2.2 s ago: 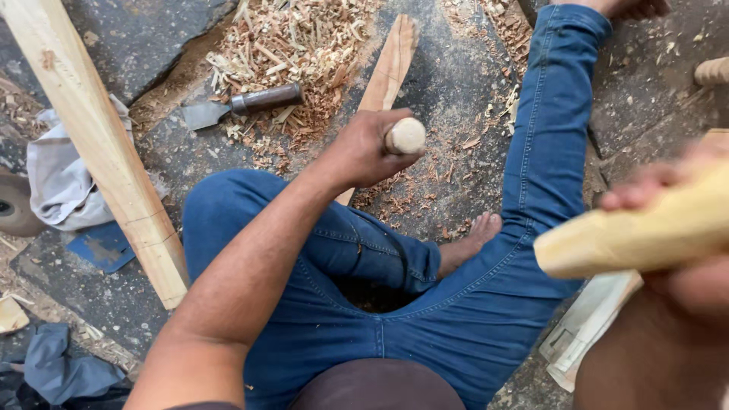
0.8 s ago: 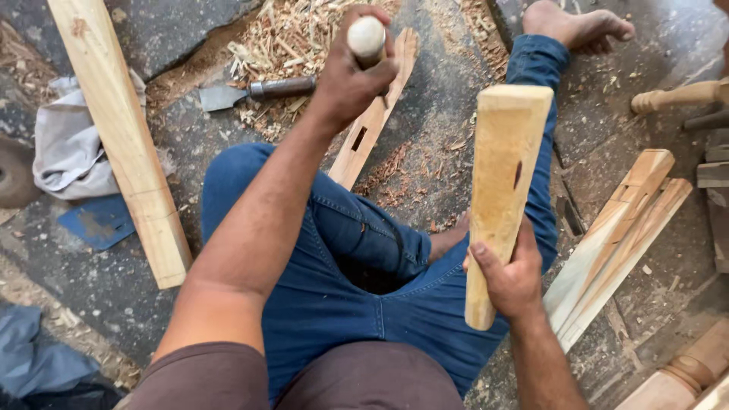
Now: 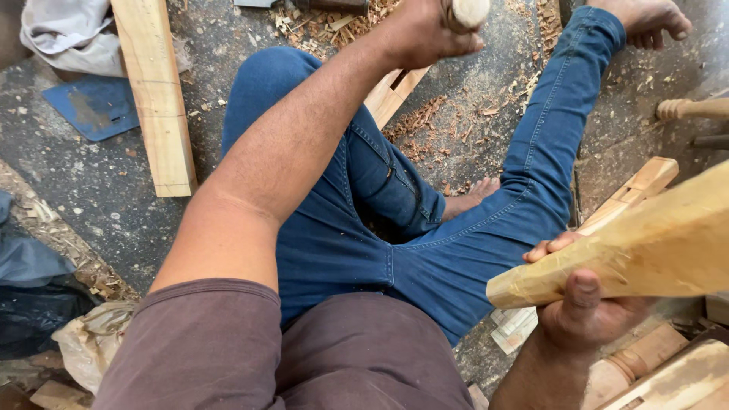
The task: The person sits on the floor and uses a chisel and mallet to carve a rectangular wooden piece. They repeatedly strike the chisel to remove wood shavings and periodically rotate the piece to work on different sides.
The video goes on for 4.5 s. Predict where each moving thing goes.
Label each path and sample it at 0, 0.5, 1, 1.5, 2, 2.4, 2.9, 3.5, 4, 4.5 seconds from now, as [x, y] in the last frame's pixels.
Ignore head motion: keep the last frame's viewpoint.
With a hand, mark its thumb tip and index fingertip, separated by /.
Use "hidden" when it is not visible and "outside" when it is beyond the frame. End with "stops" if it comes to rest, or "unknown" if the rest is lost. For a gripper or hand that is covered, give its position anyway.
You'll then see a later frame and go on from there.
pale wooden mallet: [638, 248] [601, 201] [614, 234] [529, 143] [510, 97] stops
narrow chisel with light wooden handle: [461, 16] [460, 49] [462, 81] [457, 57] [451, 60] [514, 43] outside [555, 28] [530, 59] [512, 63]
reddish wooden piece with mortise slot: [396, 87] [396, 87] [396, 87] [396, 87] [396, 87] outside outside outside outside [420, 38]
left hand: [482, 57]/[480, 36] [478, 85]/[480, 61] [470, 97]/[470, 74] [483, 65]/[481, 36] [500, 65]/[488, 44] [344, 74]/[314, 35] [367, 35]/outside [328, 26]/outside [314, 59]/[297, 30] [378, 74]/[371, 30]
right hand: [581, 279]/[652, 247] [466, 204]/[497, 184] [513, 228]/[553, 200] [477, 171]/[496, 158] [422, 117]/[470, 78] [492, 73]/[494, 67] [452, 36]/[462, 19] [526, 63]/[535, 50] [508, 78]/[511, 65] [497, 97]/[484, 96]

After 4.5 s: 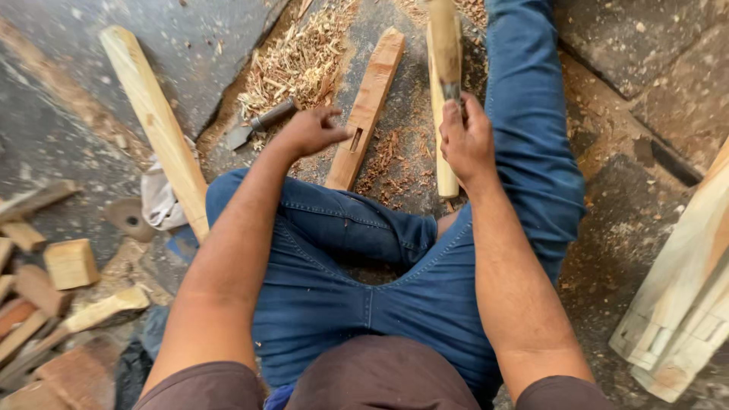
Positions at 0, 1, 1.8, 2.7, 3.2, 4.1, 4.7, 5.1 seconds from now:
pale wooden mallet: [440, 120] [480, 92] [458, 85] [469, 91] [443, 81] [249, 88] [340, 123] [279, 71]
narrow chisel with light wooden handle: [449, 68] hidden [298, 51] [265, 70] stops
wide chisel with dark handle: [261, 124] [261, 124] [261, 124] [253, 92] [320, 111] [351, 117] [338, 113] [329, 109]
left hand: [349, 141]/[339, 111] [328, 38]/[332, 36] [304, 99]/[297, 83] [245, 60]/[235, 65] [332, 93]/[327, 97] [374, 117]/[375, 102] [378, 130]/[377, 111] [358, 98]/[354, 80]
right hand: [443, 106]/[440, 109] [463, 139]/[495, 111] [439, 118]/[471, 103] [454, 127]/[473, 113] [418, 155]/[436, 131] [280, 145]/[236, 75] [361, 172]/[356, 101] [334, 171]/[307, 76]

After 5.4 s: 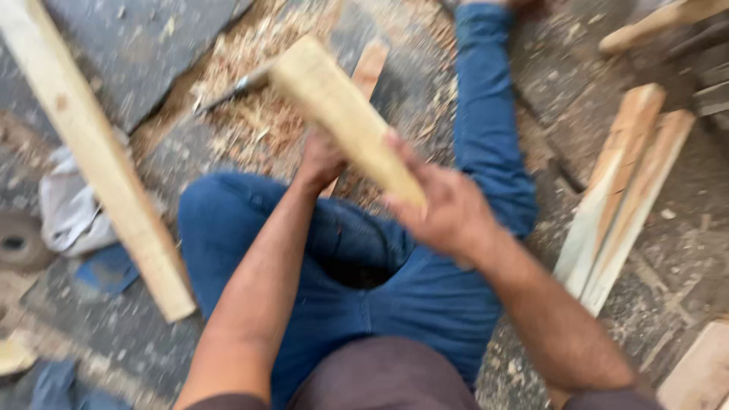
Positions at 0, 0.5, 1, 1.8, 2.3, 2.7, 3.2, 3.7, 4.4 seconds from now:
pale wooden mallet: [351, 125] [397, 139] [416, 154] [545, 229] [548, 243] [531, 212] [507, 181] [341, 114] [370, 115]
narrow chisel with light wooden handle: [245, 84] [245, 84] [245, 84] [284, 66] [242, 60] [308, 79] [321, 79] [324, 109] [348, 126]
wide chisel with dark handle: [329, 131] [334, 119] [339, 130] [245, 116] stops
left hand: [360, 132]/[354, 110] [363, 134]/[359, 108] [365, 129]/[355, 118] [290, 57]/[283, 33] [280, 54]/[273, 29] [325, 88]/[313, 64] [352, 80]/[338, 58] [363, 111]/[350, 95] [380, 141]/[375, 117]
right hand: [383, 193]/[391, 111] [419, 216]/[457, 147] [427, 224]/[455, 162] [527, 268]/[534, 246] [531, 286]/[536, 255] [518, 254]/[530, 235] [490, 230]/[504, 213] [381, 185]/[401, 135] [397, 223]/[419, 173]

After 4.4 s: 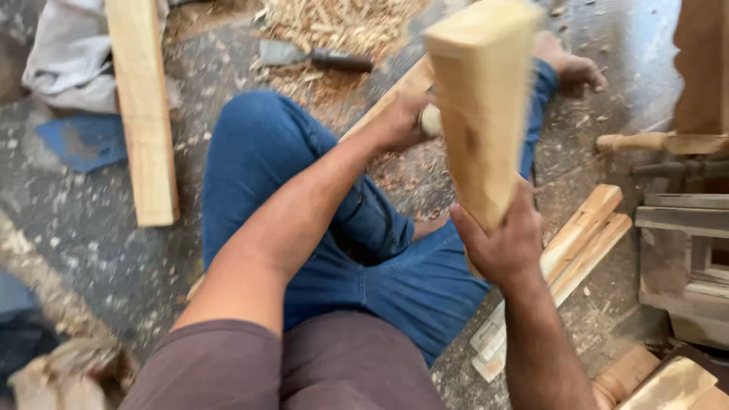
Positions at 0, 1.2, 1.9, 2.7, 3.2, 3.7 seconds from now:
pale wooden mallet: [481, 120] [599, 266] [557, 196] [537, 199] [433, 223] [409, 203]
narrow chisel with light wooden handle: [426, 121] [435, 109] [439, 99] [417, 121] [412, 75] [396, 67]
left hand: [437, 146]/[443, 124] [439, 124]/[443, 103] [444, 125]/[452, 91] [424, 138]/[428, 119] [423, 95]/[416, 68] [430, 75]/[415, 75]
right hand: [459, 221]/[499, 186] [540, 243]/[563, 203] [472, 211]/[492, 195] [452, 229]/[467, 215] [427, 235]/[412, 245] [403, 219]/[390, 232]

